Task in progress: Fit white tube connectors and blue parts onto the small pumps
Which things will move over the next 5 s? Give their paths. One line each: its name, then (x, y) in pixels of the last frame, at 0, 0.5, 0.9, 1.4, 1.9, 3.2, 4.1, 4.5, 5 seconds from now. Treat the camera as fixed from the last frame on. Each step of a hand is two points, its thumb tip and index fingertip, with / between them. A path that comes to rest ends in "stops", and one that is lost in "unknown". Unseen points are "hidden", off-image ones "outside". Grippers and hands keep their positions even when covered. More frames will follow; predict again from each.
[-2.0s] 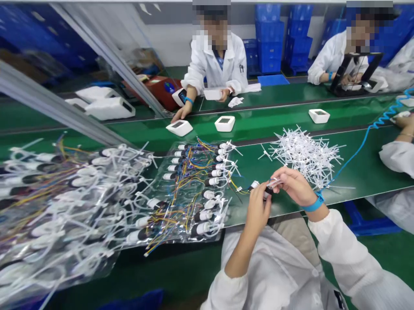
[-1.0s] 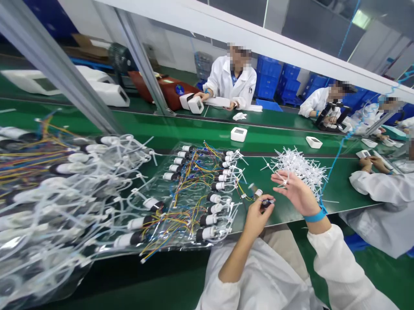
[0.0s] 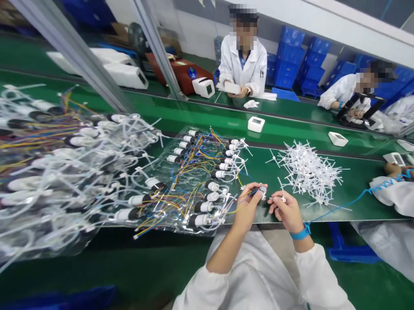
small black and white pump with wires and blue valve: (260, 192) (262, 195) (264, 197) stops
white tube connector: (283, 199) (284, 200) (285, 199) (285, 201) (284, 203) (281, 205) (278, 208) (278, 207) (279, 203)
left hand: (261, 191)/(260, 187) (267, 196)/(260, 190) (269, 198)/(261, 193) (268, 197)/(261, 194) (264, 199)/(261, 195) (261, 191)/(262, 195) (258, 190)/(262, 196) stops
right hand: (272, 197)/(272, 197) (274, 198)/(271, 199) (275, 197)/(271, 198) (273, 198)/(272, 200) (273, 198)/(271, 202) (271, 202)/(268, 201) (269, 204)/(264, 205) (268, 204)/(264, 203) (269, 202)/(267, 201)

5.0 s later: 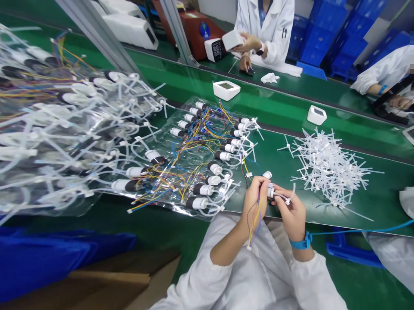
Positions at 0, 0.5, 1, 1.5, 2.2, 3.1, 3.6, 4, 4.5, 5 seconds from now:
small black and white pump with wires and blue valve: (270, 191) (270, 186) (275, 189) (278, 192) (279, 195) (277, 192) (276, 194) (276, 194) (280, 194) (280, 197)
white tube connector: (288, 201) (290, 189) (297, 190) (302, 192) (300, 196) (301, 197) (295, 203) (295, 204) (292, 205) (292, 209)
left hand: (267, 181)/(269, 185) (270, 183)/(266, 181) (279, 192)/(273, 185) (284, 197)/(281, 186) (282, 202)/(278, 191) (283, 197)/(280, 187) (280, 192)/(280, 189) (280, 192)/(280, 183) (281, 195)/(283, 192) (283, 198)/(285, 194)
right hand: (276, 197)/(274, 195) (298, 192)/(289, 182) (281, 195)/(280, 189) (286, 194)/(286, 194) (287, 195)/(285, 197) (304, 194)/(304, 180) (293, 189)/(294, 176) (298, 187)/(297, 180) (290, 194)/(286, 194) (289, 196)/(285, 196)

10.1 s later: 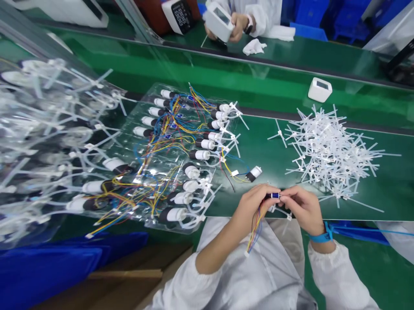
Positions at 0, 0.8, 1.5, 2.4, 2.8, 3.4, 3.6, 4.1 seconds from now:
left hand: (278, 199)/(281, 196) (280, 201)/(279, 199) (276, 196)/(279, 196) (276, 196)/(277, 196) (276, 195)/(278, 194) (277, 193)/(279, 175) (270, 189)/(277, 182) (280, 197)/(276, 172)
right hand: (280, 197)/(278, 199) (279, 200)/(279, 202) (283, 195)/(279, 196) (280, 196)/(277, 198) (282, 195)/(280, 195) (290, 192)/(288, 190) (283, 194)/(282, 193) (276, 206)/(270, 193)

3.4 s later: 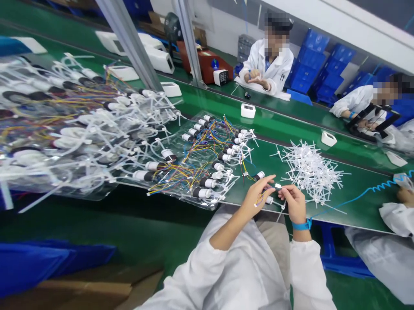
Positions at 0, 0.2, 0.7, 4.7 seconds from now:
small black and white pump with wires and blue valve: (268, 198) (268, 199) (273, 198) (256, 156)
white tube connector: (283, 207) (283, 210) hidden (261, 145)
small black and white pump with wires: (259, 176) (259, 176) (259, 176) (274, 174)
right hand: (282, 188)/(281, 190) (278, 191)/(276, 193) (272, 200)/(268, 191) (271, 164)/(262, 168)

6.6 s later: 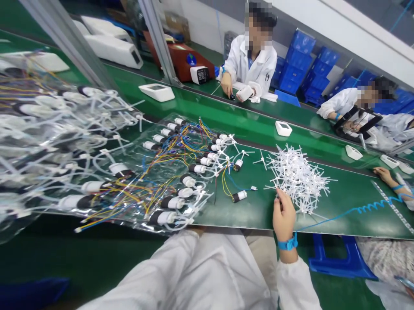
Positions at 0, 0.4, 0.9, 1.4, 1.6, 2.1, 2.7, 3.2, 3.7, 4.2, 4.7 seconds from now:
white tube connector: (277, 187) (276, 192) (274, 192) (276, 191) (274, 192) (271, 193) (270, 191) (270, 189) (269, 194) (268, 197) (271, 201)
right hand: (277, 200)/(275, 188) (279, 202)/(273, 196) (276, 200)/(272, 207) (270, 201)/(268, 210) (270, 200)/(269, 211) (270, 203)/(272, 214) (274, 200)/(270, 192) (275, 200)/(274, 191) (276, 200)/(275, 193) (273, 204)/(276, 192) (270, 203)/(267, 202)

